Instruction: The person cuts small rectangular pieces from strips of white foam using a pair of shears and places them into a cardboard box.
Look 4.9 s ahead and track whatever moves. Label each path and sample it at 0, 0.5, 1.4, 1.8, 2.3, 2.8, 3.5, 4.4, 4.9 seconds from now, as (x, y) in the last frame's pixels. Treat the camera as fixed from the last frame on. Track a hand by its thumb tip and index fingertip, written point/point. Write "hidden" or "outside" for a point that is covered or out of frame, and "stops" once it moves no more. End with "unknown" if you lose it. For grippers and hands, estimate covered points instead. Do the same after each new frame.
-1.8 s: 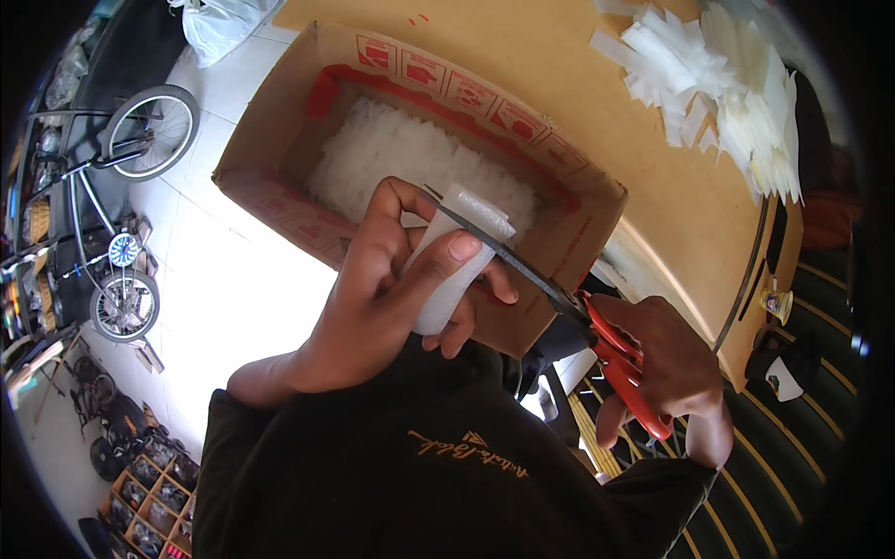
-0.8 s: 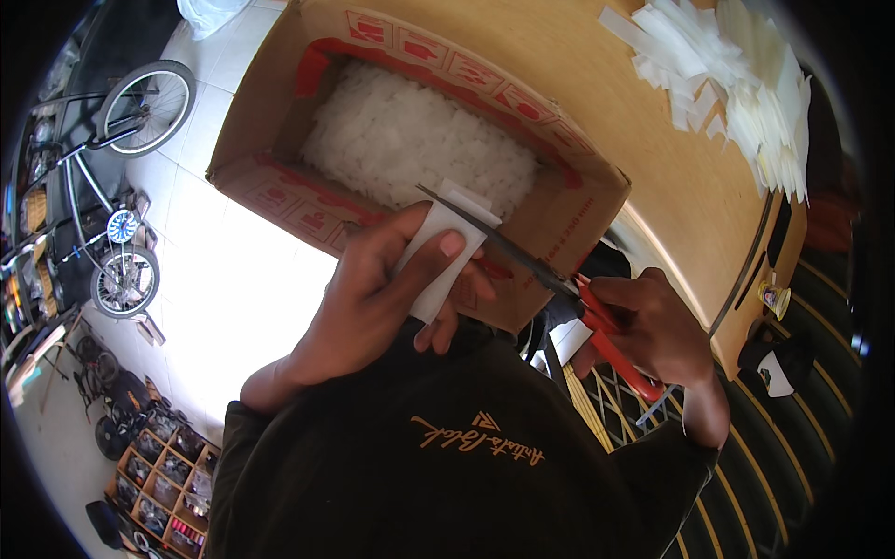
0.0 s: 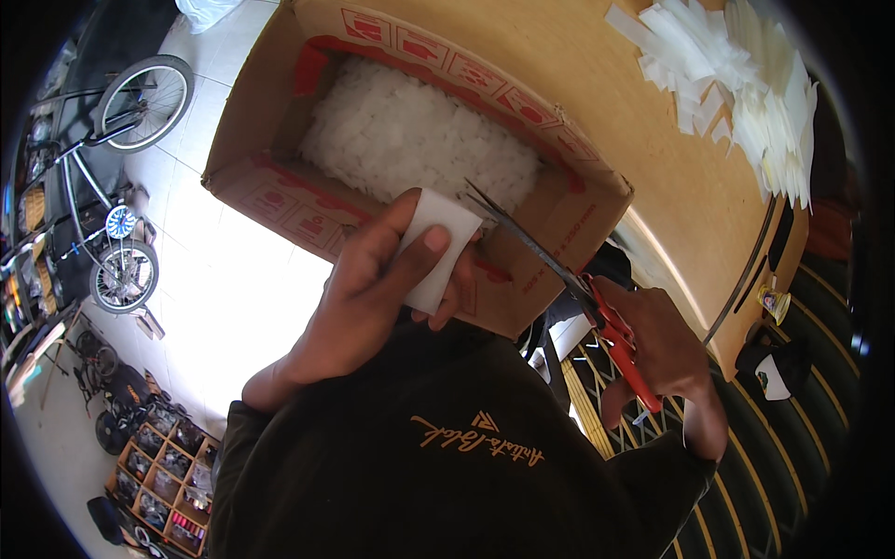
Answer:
red-handled shears: (583, 293) (572, 294) (576, 296) (570, 309) (579, 308) (563, 310) (568, 311) stops
stack of white foam strips: (436, 249) (456, 254) (450, 258) (441, 269) (426, 256) (440, 253) (440, 256) (450, 252) (448, 251)
left hand: (446, 226)/(463, 234) (459, 238)/(444, 210) (452, 238)/(451, 221) (439, 260)/(454, 267) (426, 239)/(441, 244) (438, 243)/(432, 218) (437, 253)/(457, 265) (450, 255)/(450, 237) (440, 248)/(451, 247)
right hand: (584, 417)/(604, 321) (571, 407)/(592, 314) (578, 377)/(604, 321) (571, 386)/(622, 340) (581, 418)/(599, 334) (567, 424)/(584, 323) (569, 379)/(615, 338) (576, 416)/(604, 325) (571, 382)/(601, 322)

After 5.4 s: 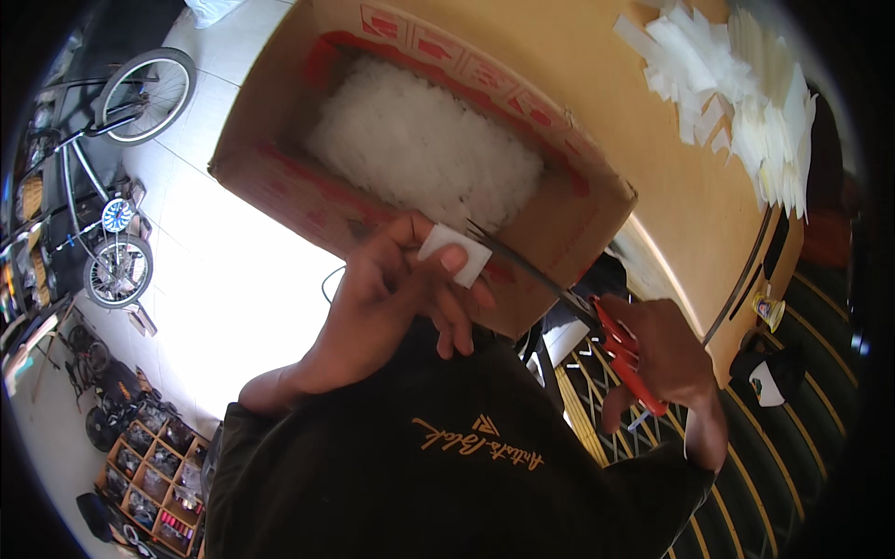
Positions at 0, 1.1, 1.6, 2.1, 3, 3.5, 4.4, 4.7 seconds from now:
red-handled shears: (590, 313) (581, 313) (551, 332) (544, 325) (562, 331) (567, 323) (564, 315) (558, 315)
stack of white foam strips: (454, 254) (421, 228) (431, 195) (473, 200) (462, 250) (446, 238) (477, 252) (468, 251)
left hand: (454, 243)/(459, 250) (421, 228)/(404, 212) (412, 206)/(379, 202) (457, 218)/(421, 204) (448, 253)/(444, 261) (439, 238)/(439, 235) (443, 264)/(450, 253) (440, 259)/(443, 258)
right hand: (601, 368)/(609, 329) (593, 447)/(591, 322) (545, 462)/(544, 321) (523, 467)/(547, 324) (559, 389)/(591, 345) (563, 439)/(590, 343) (561, 437)/(577, 309) (557, 408)/(573, 314)

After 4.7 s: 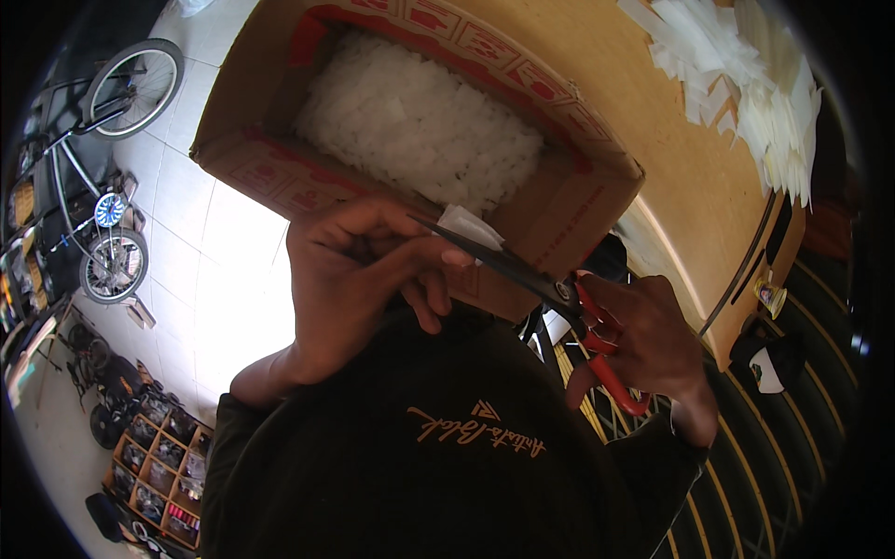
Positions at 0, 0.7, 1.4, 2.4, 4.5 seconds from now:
red-handled shears: (564, 299) (631, 284) (685, 279) (671, 266) (664, 305)
cardboard box with red print: (418, 131) (418, 131) (418, 131) (418, 131) (522, 223)
left hand: (439, 242)/(442, 240) (384, 195)/(395, 135) (416, 183)/(465, 181) (447, 141)/(464, 131) (441, 152)/(425, 118)
right hand: (562, 397)/(579, 298) (605, 356)/(623, 317) (689, 340)/(644, 312) (682, 319)/(634, 300) (644, 299)/(633, 305)

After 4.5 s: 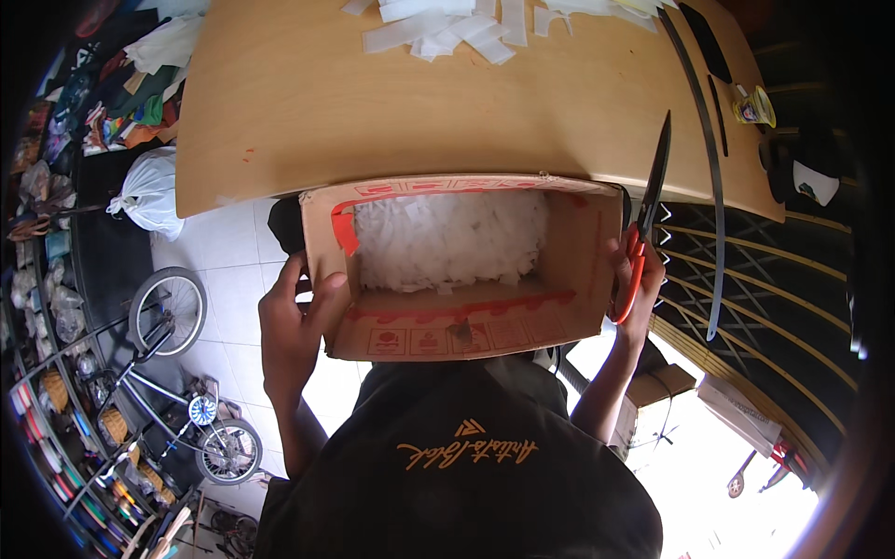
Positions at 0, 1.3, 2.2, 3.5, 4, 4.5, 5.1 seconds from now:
red-handled shears: (643, 228) (651, 256) (726, 173) (600, 359) (594, 378) (579, 381) (576, 377)
white foam strip: (394, 35) (394, 35) (393, 33) (497, 279) (498, 319) (488, 326) (482, 327)
left hand: (335, 276)/(324, 256) (309, 203)/(306, 179) (388, 46)/(375, 28) (450, 303)/(456, 277) (489, 331)/(487, 330) (488, 328)/(492, 332) (494, 325)/(491, 331)
right hand: (616, 240)/(617, 251) (630, 269)/(619, 261) (758, 246)/(674, 184) (595, 448)/(596, 374) (586, 480)/(597, 385) (583, 485)/(581, 396) (565, 449)/(592, 400)

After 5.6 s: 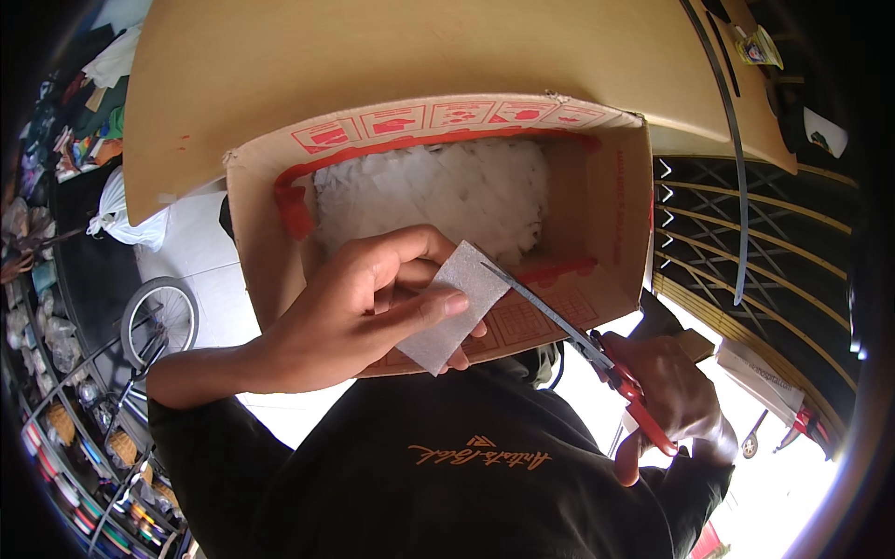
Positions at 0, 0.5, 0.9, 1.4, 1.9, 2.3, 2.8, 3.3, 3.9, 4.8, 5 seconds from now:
white foam strip: (453, 307) (464, 318) (465, 319) (448, 315) (463, 293) (467, 303) (458, 299) (470, 314) (468, 305) (483, 296) (482, 293)
left hand: (467, 300)/(471, 289) (478, 312)/(475, 298) (476, 322)/(472, 308) (451, 321)/(451, 309) (455, 306)/(453, 296) (463, 314)/(457, 305) (456, 305)/(449, 300) (464, 321)/(446, 296) (456, 312)/(448, 295) (456, 310)/(425, 284) (456, 313)/(443, 285)
right hand: (572, 475)/(591, 402) (590, 469)/(598, 357) (582, 446)/(602, 378) (581, 451)/(611, 381) (582, 468)/(597, 374) (580, 451)/(605, 376) (544, 489)/(567, 409) (576, 469)/(600, 367) (579, 475)/(610, 389) (581, 477)/(594, 368) (582, 473)/(598, 360)

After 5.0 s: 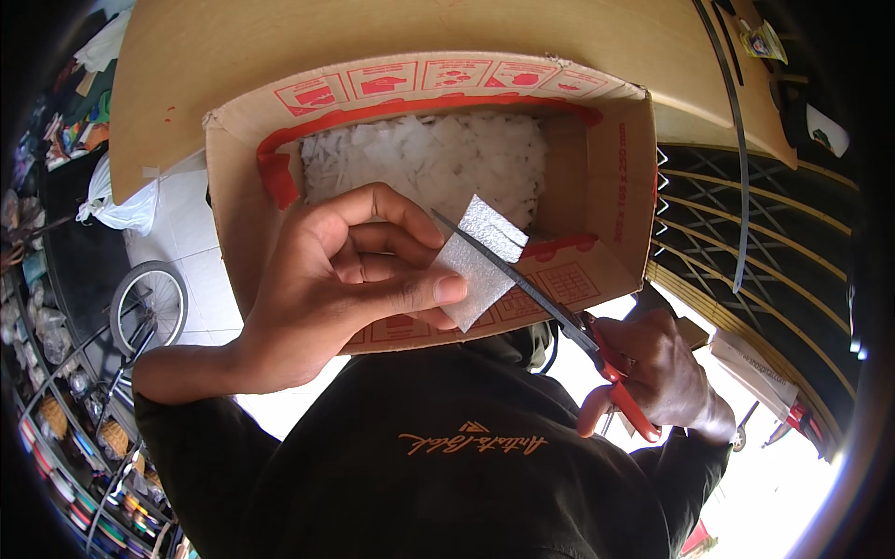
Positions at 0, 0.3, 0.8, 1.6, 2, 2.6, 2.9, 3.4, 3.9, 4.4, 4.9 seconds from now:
red-handled shears: (585, 340) (586, 336) (584, 339) (590, 336) (596, 347) (580, 346) (576, 342) (607, 332) (665, 311) (666, 297) (667, 296)
white foam strip: (477, 263) (474, 260) (480, 241) (465, 267) (460, 229) (497, 265) (484, 265) (439, 278) hidden hidden hidden
left hand: (449, 284)/(435, 254) (437, 274)/(426, 244) (439, 261)/(434, 243) (437, 264)/(435, 251) (423, 239)/(422, 216) (480, 300)/(466, 283) (480, 299)/(466, 286) (429, 294)/(421, 270) (282, 15)/(294, 14) outside outside
right hand: (581, 461)/(598, 341) (567, 469)/(586, 349) (569, 456)/(596, 333) (567, 440)/(598, 349) (545, 466)/(573, 372) (570, 463)/(596, 353) (567, 459)/(603, 366) (569, 451)/(599, 376) (638, 396)/(629, 355) (674, 362)/(640, 339) (692, 382)/(639, 322)

